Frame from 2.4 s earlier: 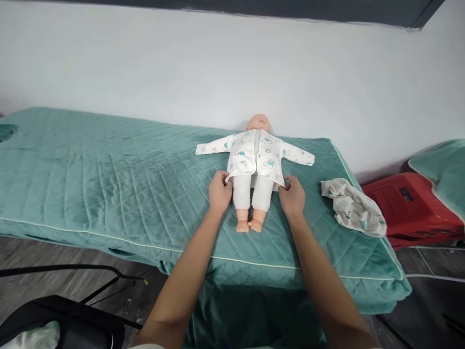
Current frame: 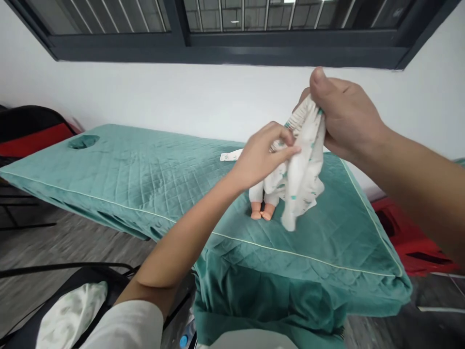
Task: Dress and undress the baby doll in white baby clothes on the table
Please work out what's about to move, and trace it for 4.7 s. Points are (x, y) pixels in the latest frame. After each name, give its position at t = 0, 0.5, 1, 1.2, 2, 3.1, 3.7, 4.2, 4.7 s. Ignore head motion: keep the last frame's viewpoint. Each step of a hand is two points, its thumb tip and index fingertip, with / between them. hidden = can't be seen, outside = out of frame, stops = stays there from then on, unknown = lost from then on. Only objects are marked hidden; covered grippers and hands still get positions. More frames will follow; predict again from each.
white printed baby pants: (302, 165) (277, 176) (259, 213) (273, 204) (252, 199) (257, 210) (261, 221) (262, 215) (266, 202)
left hand: (306, 149)/(290, 148) (250, 98)/(246, 97) (283, 132)/(269, 134) (273, 164)/(263, 159) (266, 169)/(270, 169) (268, 195)/(266, 195) (266, 213)/(265, 210) (276, 204)/(277, 207) (277, 188)/(278, 188)
right hand: (310, 69)/(304, 113) (345, 96)/(338, 124) (272, 152)/(272, 154) (294, 113)/(293, 133) (265, 184)/(265, 186) (270, 198)/(265, 199) (270, 212)/(270, 213) (280, 210)/(276, 202) (286, 194)/(286, 194)

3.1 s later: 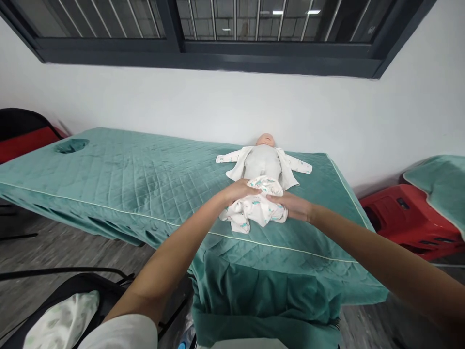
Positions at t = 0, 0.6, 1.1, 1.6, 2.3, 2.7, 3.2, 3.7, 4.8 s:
white printed baby pants: (254, 207) (258, 218) (258, 214) (261, 204) (272, 189) (268, 190) (268, 189) (263, 185) (257, 185)
left hand: (264, 193)/(262, 193) (262, 211)/(261, 208) (272, 200)/(273, 204) (272, 186)/(273, 187) (275, 165)/(276, 163) (278, 174)/(280, 169) (274, 170)/(275, 165) (262, 163)/(256, 169) (256, 162)/(256, 166)
right hand: (266, 196)/(261, 197) (266, 209)/(266, 211) (276, 207)/(271, 201) (281, 192)/(280, 192) (288, 168)/(284, 168) (287, 169)/(283, 169) (288, 169)/(285, 167) (280, 168)/(281, 165) (256, 170)/(255, 171)

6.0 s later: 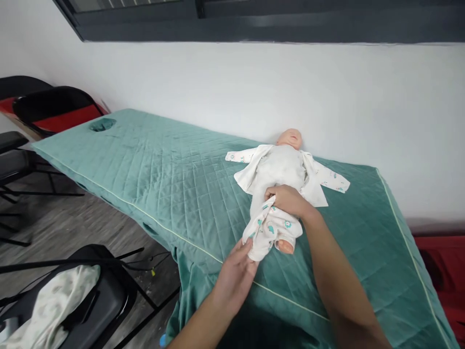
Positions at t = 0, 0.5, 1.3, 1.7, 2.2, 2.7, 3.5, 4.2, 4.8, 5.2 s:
white printed baby pants: (271, 227) (268, 229) (267, 223) (269, 210) (271, 206) (268, 209) (268, 207) (267, 204) (268, 203) (271, 201)
left hand: (253, 239)/(257, 230) (246, 234)/(248, 239) (245, 198)/(248, 196) (253, 175)/(255, 173) (256, 175)/(259, 181) (283, 194)/(268, 190) (279, 183)/(268, 189) (279, 180)/(286, 176) (280, 175)/(278, 181) (268, 162)/(264, 166)

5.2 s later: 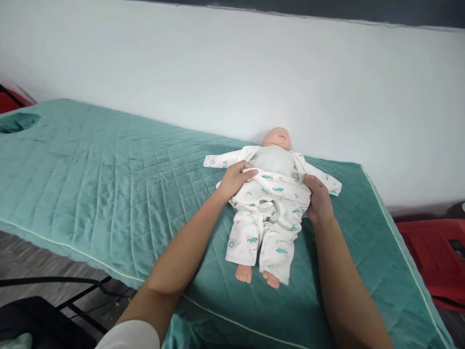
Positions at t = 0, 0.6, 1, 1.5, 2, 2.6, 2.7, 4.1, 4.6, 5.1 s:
left hand: (259, 171)/(253, 175) (242, 191)/(244, 187) (242, 180)/(245, 181) (251, 187)/(254, 184) (243, 192)/(257, 186) (255, 187)/(260, 184) (256, 185)/(260, 183) (245, 174)/(248, 172) (256, 172)/(258, 170) unknown
right hand: (302, 177)/(305, 185) (294, 198)/(298, 195) (295, 195)/(294, 191) (294, 193)/(294, 189) (294, 192)/(292, 188) (292, 197)/(287, 190) (291, 196)/(286, 190) (295, 193)/(295, 192) (287, 188)/(281, 184) (288, 187)/(285, 186)

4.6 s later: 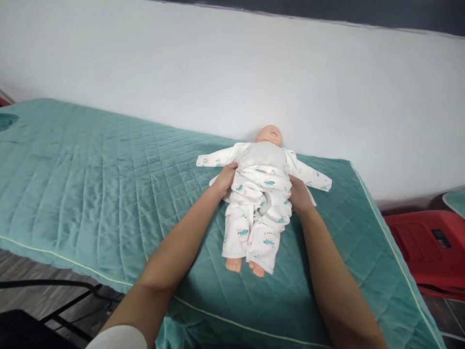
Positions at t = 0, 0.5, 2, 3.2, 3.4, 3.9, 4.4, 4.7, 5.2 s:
white printed baby pants: (257, 212) (259, 212) (257, 208) (258, 207) (258, 206) stops
right hand: (279, 185)/(274, 182) (280, 184)/(277, 183) (272, 156)/(278, 159) (282, 169)/(286, 173) (286, 177)/(286, 175) (285, 177)/(285, 174) (286, 174)/(288, 176) (286, 172)/(288, 175) (280, 176)/(277, 173)

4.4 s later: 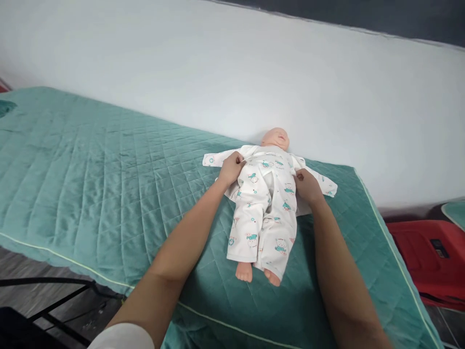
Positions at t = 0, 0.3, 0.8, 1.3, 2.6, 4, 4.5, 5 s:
left hand: (245, 165)/(243, 165) (244, 166)/(246, 168) (254, 173)/(257, 174) (254, 176)/(257, 173) (259, 167)/(261, 169) (257, 161)/(262, 169) (257, 162)/(260, 166) (249, 168)/(251, 168)
right hand: (293, 178)/(294, 180) (293, 176)/(295, 180) (287, 180)/(285, 177) (287, 186)/(282, 180) (287, 183)/(284, 181) unknown

